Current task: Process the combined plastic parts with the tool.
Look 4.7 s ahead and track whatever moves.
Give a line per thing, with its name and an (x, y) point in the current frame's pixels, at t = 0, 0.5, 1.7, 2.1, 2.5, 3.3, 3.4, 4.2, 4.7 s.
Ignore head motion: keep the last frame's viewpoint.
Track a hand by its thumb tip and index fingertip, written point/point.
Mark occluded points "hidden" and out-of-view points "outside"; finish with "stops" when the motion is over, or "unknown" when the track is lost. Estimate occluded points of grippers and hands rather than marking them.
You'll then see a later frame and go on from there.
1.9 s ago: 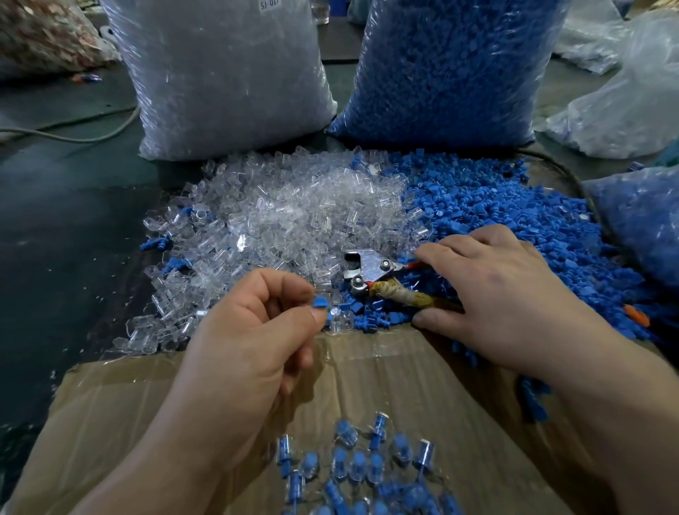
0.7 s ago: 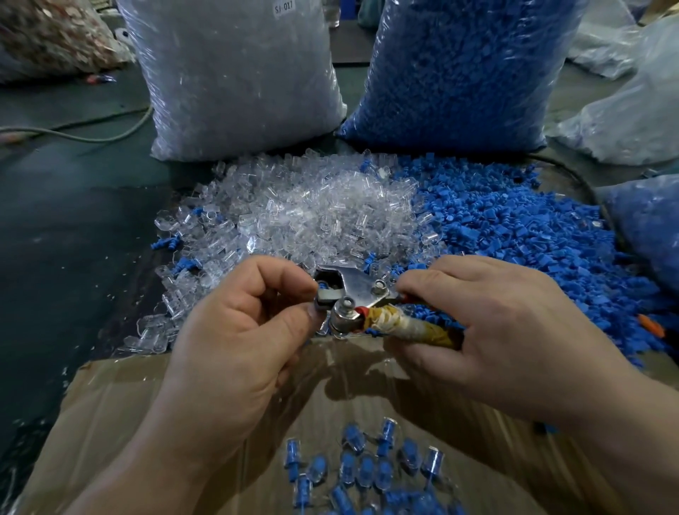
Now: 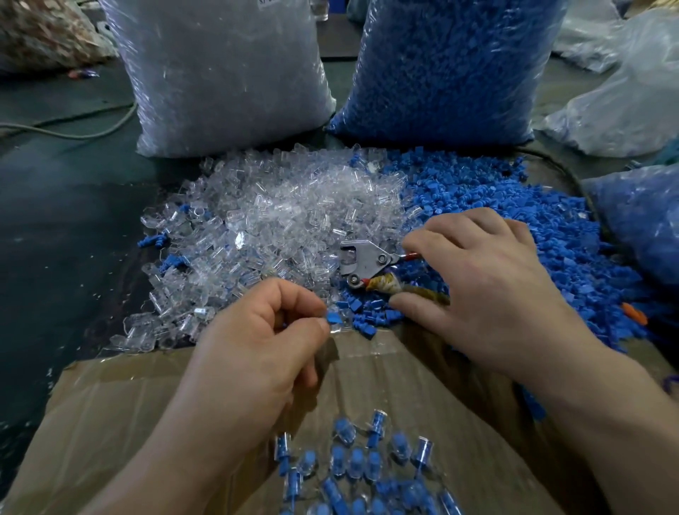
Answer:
blue and clear plastic part: (332, 317) (336, 308) (329, 408) stops
clear plastic cap: hidden hidden hidden hidden hidden hidden hidden (285, 287) (329, 300)
small blue plastic insert: hidden hidden hidden hidden hidden hidden hidden (358, 280) (351, 294)
left hand: (324, 318)/(327, 301) (322, 296)/(333, 310) (306, 321)/(284, 312) (330, 334)/(325, 292) (328, 335)/(331, 323) (345, 347)/(350, 319) (344, 343)/(348, 322) (269, 272)/(286, 285) (326, 300)/(330, 295)
right hand: (387, 294)/(397, 246) (354, 312)/(357, 318) (334, 332)/(358, 304) (327, 325)/(334, 316) (317, 334)/(334, 318) (351, 326)/(356, 333) (345, 326)/(344, 329) (352, 297)/(358, 292) (359, 295)/(340, 275)

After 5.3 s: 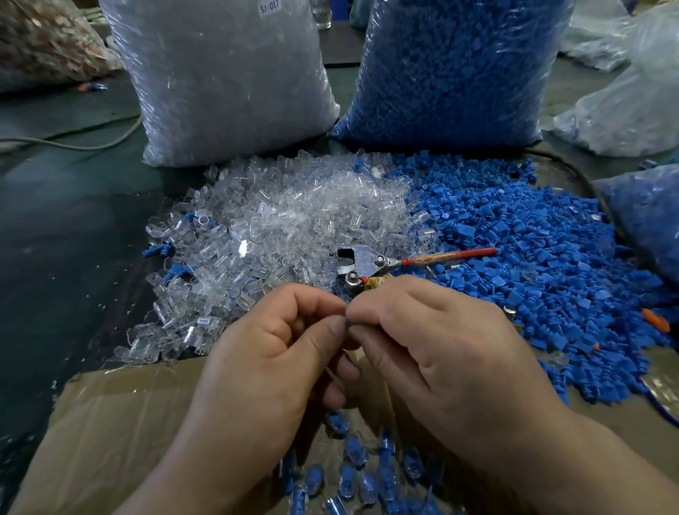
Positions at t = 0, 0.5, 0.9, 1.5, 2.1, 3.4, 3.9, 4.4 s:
pliers with red and yellow handles: (390, 269) (390, 269) (384, 279) (365, 291) (372, 298) (388, 274) stops
clear plastic cap: (334, 317) (332, 321) (330, 314) (306, 288) (314, 286) (344, 310) (367, 335) (355, 328)
small blue plastic insert: (345, 312) (335, 317) (332, 310) (307, 283) (315, 280) hidden (371, 337) (354, 338)
left hand: (343, 328)/(353, 315) (333, 327)/(329, 314) (324, 317)/(332, 313) (299, 298)/(305, 290) (316, 316)/(314, 296) (324, 310)/(345, 305) (368, 340)/(366, 327) (342, 319)/(336, 369)
right hand: (353, 320)/(344, 317) (385, 315)/(386, 233) (398, 317)/(406, 255) (411, 333)/(392, 272) (395, 338)/(387, 285) (357, 318)/(376, 332) (380, 345)/(398, 373) (357, 333)/(392, 360)

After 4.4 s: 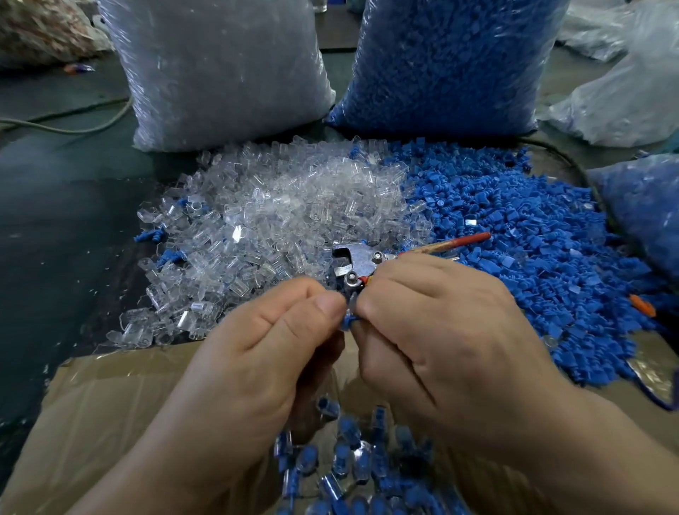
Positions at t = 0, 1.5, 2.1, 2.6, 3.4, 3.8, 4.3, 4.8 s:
clear plastic cap: (350, 308) (347, 374) stops
small blue plastic insert: (349, 317) (354, 382) stops
clear plastic cap: hidden hidden (311, 298) (341, 305) (332, 299) (330, 297) (327, 294) (325, 291)
small blue plastic insert: hidden hidden hidden (341, 286) (340, 297) (336, 296) (332, 295) (328, 295)
left hand: (337, 299)/(331, 349) (327, 325)/(332, 304) (321, 304)/(313, 289) (342, 327)/(341, 296) (329, 308)/(334, 296) (337, 307)/(345, 307) (332, 320)/(342, 310) (334, 315)/(326, 294)
right hand: (352, 314)/(387, 340) (352, 313)/(350, 313) (358, 297)/(357, 295) (351, 291)/(333, 273) (354, 294)/(334, 284) (346, 316)/(340, 319) (347, 324)/(320, 302) (356, 304)/(342, 254)

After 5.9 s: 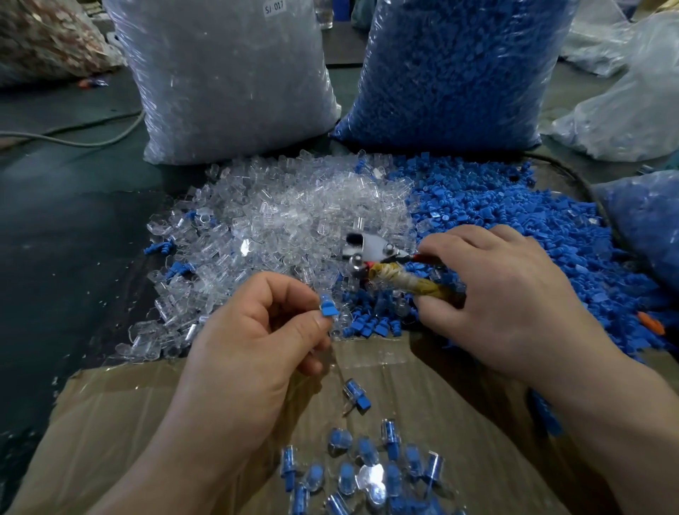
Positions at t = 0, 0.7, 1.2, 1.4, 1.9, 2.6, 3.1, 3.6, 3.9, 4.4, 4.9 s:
pliers with red and yellow handles: (392, 264) (377, 296) (378, 304) (377, 304) (391, 280) (399, 278) stops
clear plastic cap: (327, 303) (312, 293) (319, 294) (314, 293) (338, 325) (340, 315) hidden hidden hidden hidden hidden
small blue plastic insert: (330, 310) (312, 301) (319, 290) (316, 287) (344, 330) (342, 323) hidden hidden hidden hidden hidden
bunch of blue and clear plastic parts: (378, 481) (378, 481) (378, 481) (378, 481) (378, 481) (378, 481) (378, 481) (378, 481) (355, 499) (332, 460) (359, 420)
left hand: (323, 321)/(322, 308) (315, 309)/(308, 302) (316, 318)/(315, 304) (307, 321)/(311, 304) (333, 333)/(344, 322) (329, 303)/(331, 343) (352, 382)/(350, 371) (306, 365)/(342, 372) (295, 360)/(339, 362) (302, 365)/(339, 353) (303, 353)/(340, 345)
right hand: (413, 294)/(411, 245) (409, 334)/(384, 274) (394, 343)/(382, 288) (395, 339)/(387, 297) (393, 312)/(408, 254) (361, 329)/(361, 330) (352, 351)/(384, 362) (359, 419)/(344, 376) outside/(325, 426) outside/(321, 426) (345, 465)/(362, 419)

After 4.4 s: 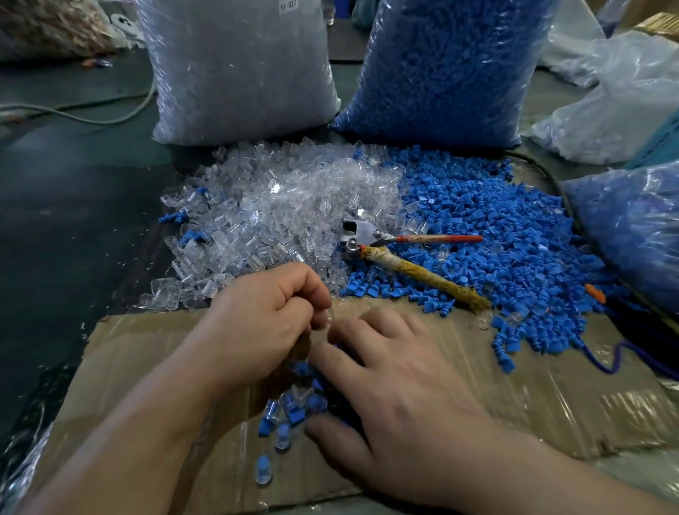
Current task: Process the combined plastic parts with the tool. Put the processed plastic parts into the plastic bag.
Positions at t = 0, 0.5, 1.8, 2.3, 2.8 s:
bunch of blue and clear plastic parts: (324, 398) (347, 369) (639, 210) outside hidden
left hand: (303, 310)/(334, 301) (303, 304)/(335, 295) (281, 308)/(300, 295) unknown
right hand: (305, 419)/(317, 360) (337, 385)/(351, 356) outside/(657, 121) outside (391, 447)/(392, 309)

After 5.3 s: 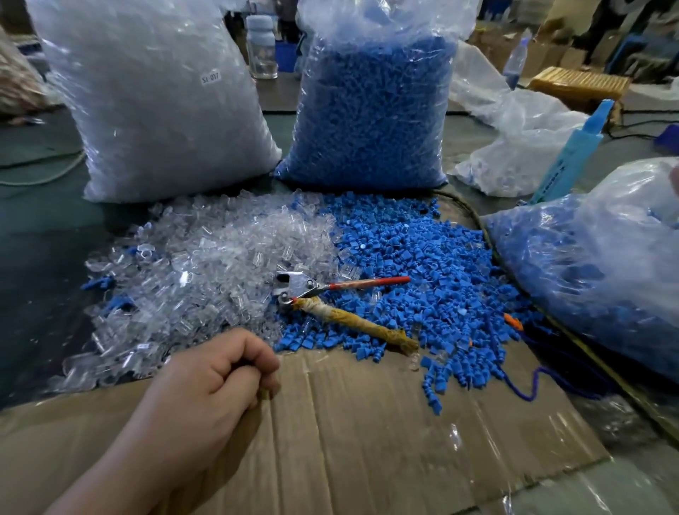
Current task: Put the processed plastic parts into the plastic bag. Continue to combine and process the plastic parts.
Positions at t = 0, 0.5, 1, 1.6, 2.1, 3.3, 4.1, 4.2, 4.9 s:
small orange piece: (513, 322) (513, 322) (505, 318) (459, 327) (421, 335) (421, 335) (421, 335) (421, 335) hidden
left hand: (251, 372)/(283, 365) (251, 371)/(280, 361) (253, 369)/(281, 355) (256, 370)/(286, 360) (246, 356)/(274, 346) (267, 376)/(193, 331) (257, 343)/(252, 345) (252, 338)/(250, 343) (237, 321)/(234, 323)

